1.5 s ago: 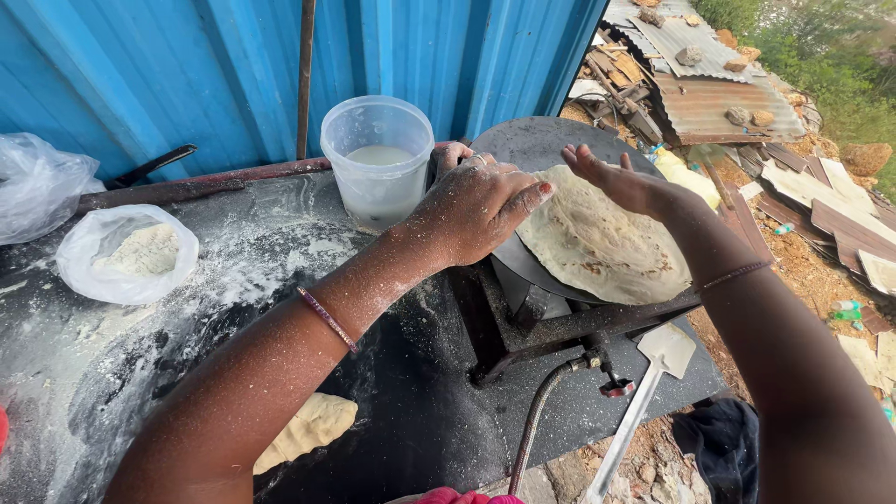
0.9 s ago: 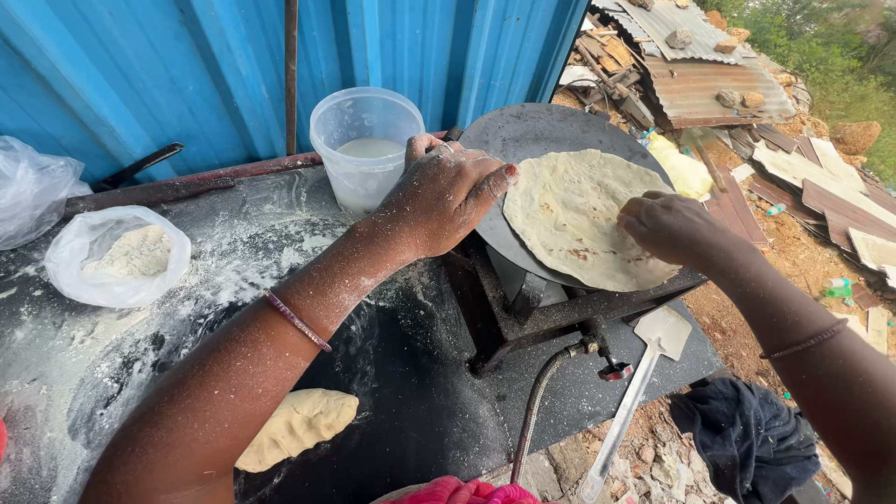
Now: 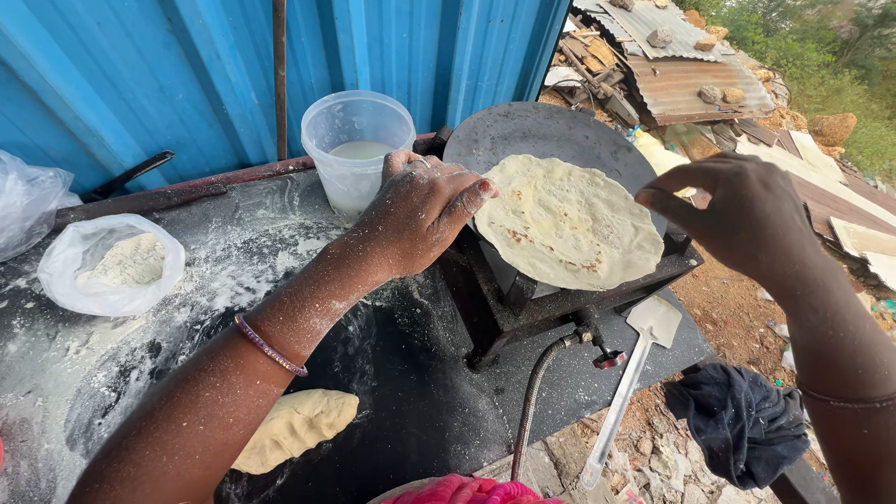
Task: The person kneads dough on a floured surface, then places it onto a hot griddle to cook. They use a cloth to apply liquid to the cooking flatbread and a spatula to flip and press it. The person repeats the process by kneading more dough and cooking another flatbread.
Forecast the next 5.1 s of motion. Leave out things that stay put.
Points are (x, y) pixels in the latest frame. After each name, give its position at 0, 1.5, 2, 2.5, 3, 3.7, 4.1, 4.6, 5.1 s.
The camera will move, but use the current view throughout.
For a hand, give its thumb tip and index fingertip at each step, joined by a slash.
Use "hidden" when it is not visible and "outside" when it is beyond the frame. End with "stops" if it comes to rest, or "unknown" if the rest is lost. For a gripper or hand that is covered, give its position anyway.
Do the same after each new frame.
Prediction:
round flatbread: (567, 223) (570, 194) (562, 247) (581, 181) (575, 228) (564, 214) stops
left hand: (481, 191)/(486, 185) (537, 175)/(511, 170) (595, 144)/(525, 170) (557, 189)/(531, 190) (602, 147)/(571, 155) (502, 126)/(510, 158) (396, 208)/(422, 234) (309, 267)/(349, 280) (303, 274)/(348, 288)
right hand: (643, 203)/(647, 197) (628, 150)/(613, 132) (630, 211)/(612, 210) (640, 142)/(616, 121) (622, 165)/(597, 148) (675, 116)/(674, 97) (761, 260)/(756, 241) (748, 242)/(747, 229) (749, 226)/(733, 204)

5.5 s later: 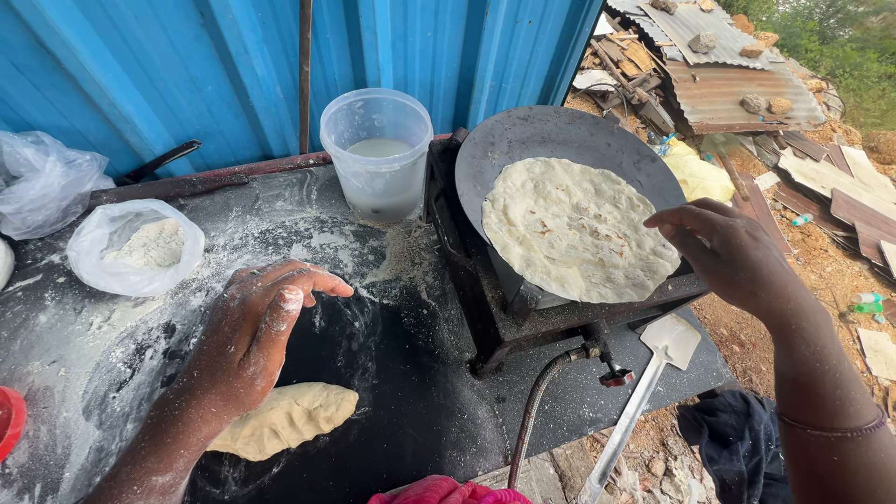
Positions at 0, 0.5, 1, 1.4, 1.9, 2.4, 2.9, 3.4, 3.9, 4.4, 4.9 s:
round flatbread: (580, 230) (561, 244) (632, 306) outside outside outside hidden hidden hidden hidden hidden
large log of dough: (281, 419) (281, 419) (281, 419) (281, 419) (281, 419) (281, 419) outside outside (286, 336) (258, 374) (299, 322)
left hand: (294, 283)/(340, 294) (222, 298)/(295, 302) (219, 319)/(311, 335) (372, 454)/(422, 432) outside outside (503, 491)/(496, 479) outside/(378, 480) (280, 328)/(274, 318) (269, 427)/(236, 345) (291, 342)/(272, 304)
right hand: (664, 233)/(651, 222) (607, 335)/(611, 273) (756, 347)/(776, 350) outside outside outside outside outside/(404, 484) (273, 313)/(291, 305) (223, 374)/(247, 335) (267, 277)/(297, 296)

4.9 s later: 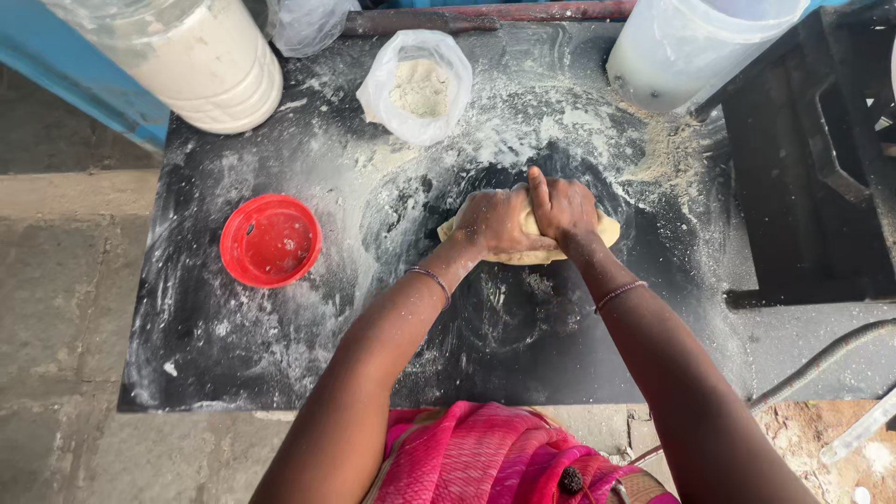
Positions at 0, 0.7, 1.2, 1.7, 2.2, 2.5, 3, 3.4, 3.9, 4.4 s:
large log of dough: (529, 230) (508, 282) (439, 234) (444, 245) (442, 247) (433, 254) (435, 249) (432, 249) stops
small dough ball: hidden hidden hidden hidden (583, 281) (584, 231) (584, 244) (584, 244) (581, 246) (557, 288)
left hand: (560, 254)/(532, 207) (561, 337)/(553, 251) (482, 279)/(485, 207) (521, 264)/(530, 206) (529, 253)/(525, 233) (527, 295)/(518, 211) (513, 287)/(496, 249) (511, 284)/(501, 257) (510, 286)/(502, 253) (506, 289)/(498, 260)
right hand: (536, 175)/(542, 203) (574, 312)/(571, 266) (491, 283)/(487, 228) (525, 267)/(533, 257) (569, 268)/(558, 270) (576, 260)/(592, 219) (528, 274)/(529, 233) (514, 286)/(515, 276) (579, 281)/(592, 240) (535, 301)/(533, 261)

